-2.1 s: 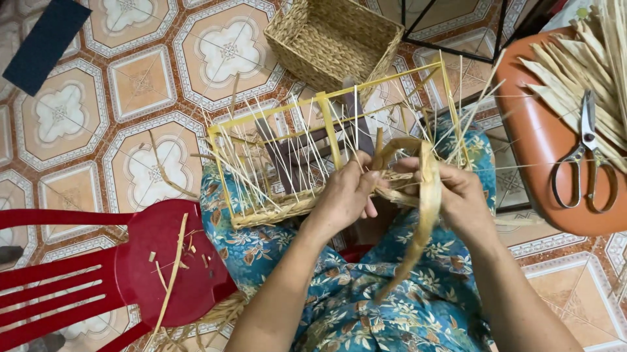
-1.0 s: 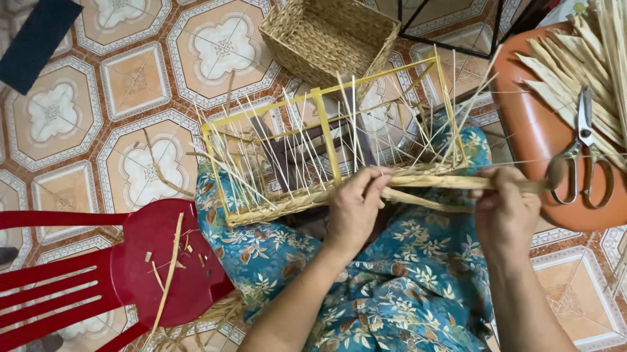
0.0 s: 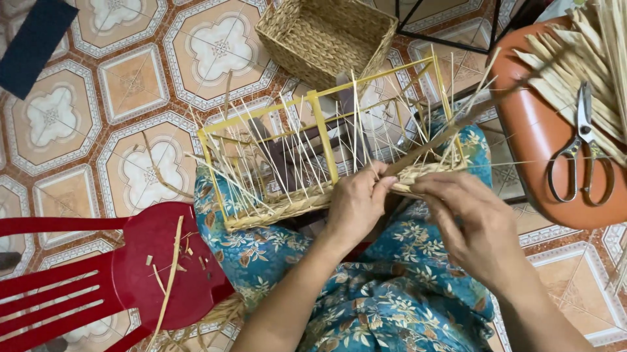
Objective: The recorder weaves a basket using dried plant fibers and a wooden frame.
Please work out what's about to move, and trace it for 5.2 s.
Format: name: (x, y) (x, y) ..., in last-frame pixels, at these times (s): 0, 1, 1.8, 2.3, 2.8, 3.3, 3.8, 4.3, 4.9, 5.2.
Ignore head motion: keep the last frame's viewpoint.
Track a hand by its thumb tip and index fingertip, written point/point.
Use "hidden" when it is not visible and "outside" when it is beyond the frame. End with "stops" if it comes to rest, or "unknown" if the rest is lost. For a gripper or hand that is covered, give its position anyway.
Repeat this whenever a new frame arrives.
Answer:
long thick dried fiber strand: (426, 176) (413, 198) (419, 199) (549, 205) (512, 189) (474, 181) (522, 175) (510, 174) (434, 182) (427, 184)
shorter brownish dried fiber strand: (460, 122) (438, 178) (505, 163) (441, 158) (426, 190) (424, 186) (438, 196) (437, 197) (448, 120) (420, 153)
left hand: (393, 178)/(391, 170) (396, 177)/(402, 170) (402, 165)/(398, 160) (417, 182)/(418, 174) (404, 172)/(407, 161) (408, 157)/(406, 158) (411, 173)/(412, 158) (417, 164)/(415, 159) (418, 165)/(416, 163) (415, 159)/(412, 158)
right hand: (426, 196)/(423, 180) (423, 186)/(430, 176) (417, 212)/(430, 183) (436, 183)/(447, 170) (435, 164)/(434, 153) (429, 169)/(429, 145) (483, 162)/(479, 163) (450, 213)/(448, 209) (456, 178)/(446, 161) (449, 181)/(438, 182)

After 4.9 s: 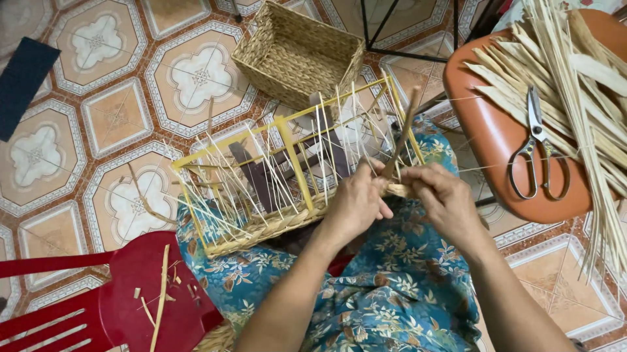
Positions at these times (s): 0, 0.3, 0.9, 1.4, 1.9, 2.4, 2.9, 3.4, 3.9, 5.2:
yellow basket frame with partly woven base: (297, 171) (297, 174) (295, 172) (293, 168) (294, 173) (293, 177) (294, 174) (293, 174) (291, 175) (292, 183)
long thick dried fiber strand: (400, 190) (395, 192) (404, 195) (413, 198) (472, 128) (398, 247) (431, 178) (424, 177) (483, 163) (437, 217)
shorter brownish dried fiber strand: (404, 132) (385, 164) (459, 175) (459, 155) (423, 183) (471, 179) (523, 176) (446, 192) (425, 197) hidden
left hand: (383, 176)/(382, 173) (381, 170)/(379, 170) (395, 180)/(391, 172) (396, 170)/(395, 168) (403, 176)/(398, 175) (394, 171)/(395, 173) (412, 180)/(411, 178) (404, 181)/(399, 177) (409, 171)/(401, 164) (412, 176)/(408, 178)
right hand: (419, 184)/(408, 169) (414, 187)/(404, 190) (412, 180)/(422, 175) (422, 204)/(428, 198) (438, 180)/(432, 168) (428, 188)/(426, 195) (445, 177)/(440, 149) (433, 180)/(442, 180) (440, 208)/(442, 196) (414, 166)/(408, 153)

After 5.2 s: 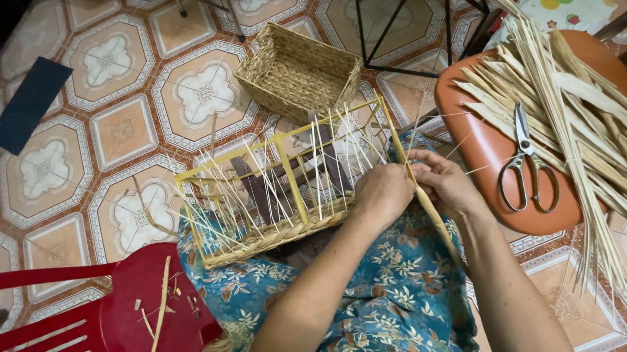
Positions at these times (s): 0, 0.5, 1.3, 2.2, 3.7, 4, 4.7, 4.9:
yellow basket frame with partly woven base: (293, 186) (289, 179) (300, 172) (331, 153) (291, 179) stops
long thick dried fiber strand: (436, 220) (434, 228) (430, 197) (454, 178) (452, 207) (459, 214) stops
shorter brownish dried fiber strand: hidden (448, 162) (448, 174) hidden (425, 171) (440, 175) (439, 170) (438, 168)
thin pale dried fiber strand: (163, 305) (163, 305) (163, 305) (163, 305) hidden (563, 267) (524, 239) (529, 237)
left hand: (411, 180)/(407, 182) (409, 196)/(407, 170) (332, 215)/(326, 199) (185, 302)/(179, 294) (403, 210)/(408, 200) (418, 177)/(414, 172) (407, 173)/(404, 170) (407, 172)/(403, 169)
right hand: (413, 170)/(407, 157) (440, 170)/(433, 159) (443, 173)/(439, 169) (470, 167)/(465, 167) unknown

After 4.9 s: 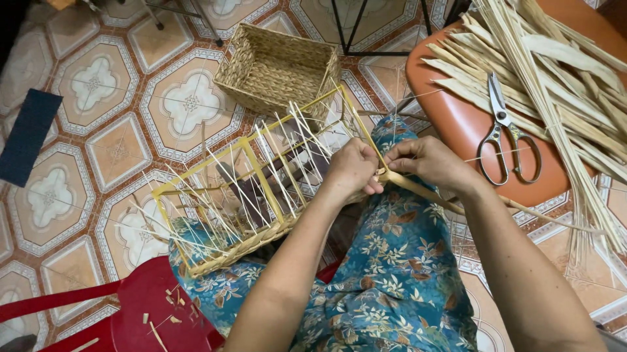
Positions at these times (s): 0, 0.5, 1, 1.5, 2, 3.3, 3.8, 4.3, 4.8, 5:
yellow basket frame with partly woven base: (266, 183) (264, 182) (268, 186) (233, 160) (228, 153) (263, 218) (259, 221) (258, 216) (258, 214) (252, 221)
long thick dried fiber strand: (431, 196) (419, 187) (500, 127) (323, 42) (172, 138) (284, 283) (196, 305) (180, 298) (257, 277) (308, 274)
shorter brownish dried fiber strand: (403, 152) (401, 149) hidden hidden hidden hidden (250, 309) (250, 304) (253, 309) (249, 314)
thin pale dried fiber strand: (519, 207) (522, 173) (530, 159) (422, 27) (390, 100) (371, 272) (350, 301) (345, 298) stops
left hand: (375, 160)/(372, 158) (382, 164)/(377, 161) (401, 163)/(381, 165) (291, 89)/(283, 87) (156, 224)/(142, 220) (226, 298)/(226, 288) (215, 299)/(225, 291) (216, 294)/(228, 285) (224, 297)/(226, 282) (224, 301)/(223, 290)
right hand: (390, 167)/(384, 165) (424, 155)/(423, 148) (404, 157)/(402, 148) (434, 161)/(428, 151) (356, 131)/(335, 105) (267, 331)/(243, 316) (293, 321)/(283, 293) (276, 300)/(242, 297) (269, 219)/(260, 214) (256, 245)/(243, 237)

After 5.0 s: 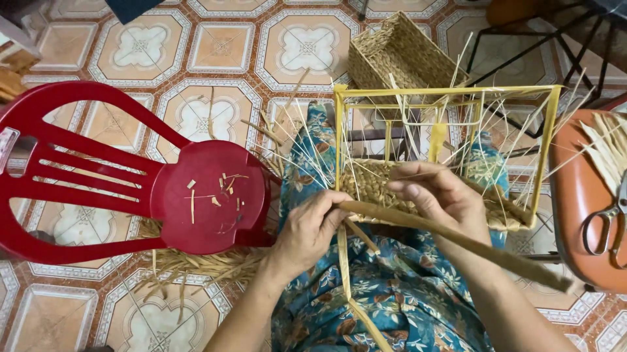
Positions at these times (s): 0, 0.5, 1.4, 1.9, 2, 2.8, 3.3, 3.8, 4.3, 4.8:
long thick dried fiber strand: (456, 238) (383, 224) (309, 179) (418, 162) (470, 203) (442, 211) (471, 189) (388, 224) (444, 280) (390, 236)
shorter brownish dried fiber strand: (362, 236) (371, 237) (365, 234) (365, 242) (371, 243) (371, 238) (368, 251) (377, 242) (382, 220) (387, 198)
thin pale dried fiber strand: (349, 297) (359, 299) (357, 293) (359, 299) (363, 297) (364, 296) (365, 296) (367, 293) (429, 236) (493, 178)
left hand: (347, 210)/(349, 202) (346, 211)/(351, 207) (335, 207)/(337, 207) (347, 204)/(349, 201) (354, 206)/(355, 203) (347, 205)/(346, 199) (356, 205)/(354, 202) (360, 211)/(367, 205) (353, 212)/(359, 203) (367, 216)/(362, 209)
right hand: (414, 185)/(407, 171) (412, 205)/(394, 180) (359, 224)/(353, 206) (373, 222)/(365, 201) (373, 220)/(367, 191) (382, 235)/(377, 217) (384, 229)/(381, 226) (395, 246)/(401, 225) (377, 249)/(379, 233) (401, 234)/(401, 220)

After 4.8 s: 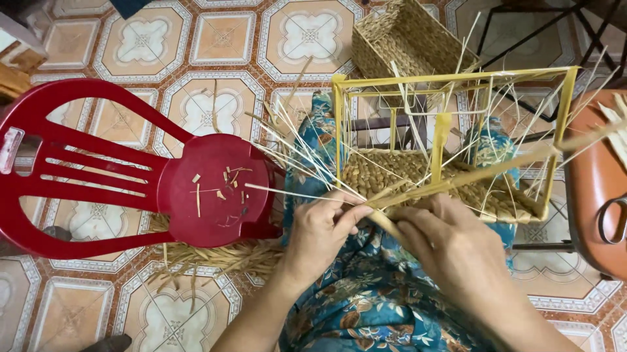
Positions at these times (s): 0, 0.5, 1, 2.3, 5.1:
long thick dried fiber strand: (392, 230) (377, 218) (395, 235) (427, 284) (426, 268)
thin pale dried fiber strand: (500, 166) (499, 157) (501, 218) (543, 311) (456, 251)
left hand: (368, 209)/(363, 202) (360, 213)/(360, 199) (363, 217)/(362, 210) (368, 212)/(375, 209) (367, 235)/(348, 224)
right hand: (404, 228)/(403, 213) (380, 216)/(387, 205) (386, 212)/(410, 168) (404, 231)/(402, 224) (504, 315)/(492, 274)

